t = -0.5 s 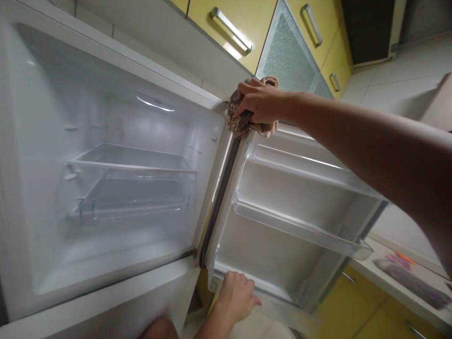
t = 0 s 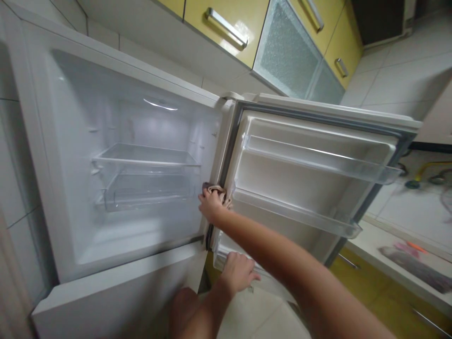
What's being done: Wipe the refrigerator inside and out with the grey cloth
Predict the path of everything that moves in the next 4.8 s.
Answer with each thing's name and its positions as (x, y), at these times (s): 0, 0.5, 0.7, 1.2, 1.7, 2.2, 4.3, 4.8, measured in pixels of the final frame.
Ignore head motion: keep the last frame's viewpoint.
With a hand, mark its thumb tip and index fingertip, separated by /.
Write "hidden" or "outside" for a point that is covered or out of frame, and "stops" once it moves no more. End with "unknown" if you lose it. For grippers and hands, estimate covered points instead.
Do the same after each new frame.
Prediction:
grey patterned cloth: (215, 195) (215, 191) (229, 133) (282, 106) (309, 184) (333, 251) hidden (282, 111)
white refrigerator door with clear shelves: (300, 202) (296, 201) (294, 201) (288, 203) (282, 199) (278, 197) (304, 206) (300, 203)
right hand: (208, 201)/(206, 202) (204, 208)/(203, 203) (218, 149)/(215, 148) (291, 110)/(285, 101) unknown

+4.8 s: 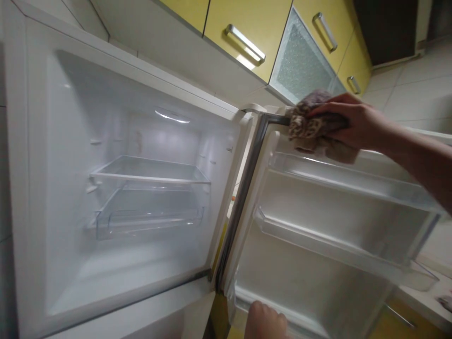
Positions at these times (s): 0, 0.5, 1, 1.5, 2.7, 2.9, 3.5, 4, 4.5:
grey patterned cloth: (318, 124) (251, 150) (220, 246) (242, 277) (299, 334) outside (280, 329) (287, 270) (306, 274)
white refrigerator door with clear shelves: (332, 234) (330, 232) (342, 234) (344, 234) (346, 237) (348, 235) (343, 237) (341, 231) (328, 228)
left hand: outside/(278, 328) outside/(274, 335) outside/(278, 323) outside outside/(257, 309) outside/(264, 293) outside/(255, 307) outside/(256, 326) outside/(254, 325)
right hand: (327, 124)/(311, 113) (251, 152)/(247, 151) (210, 267)/(212, 267) (250, 299)/(244, 293) unknown

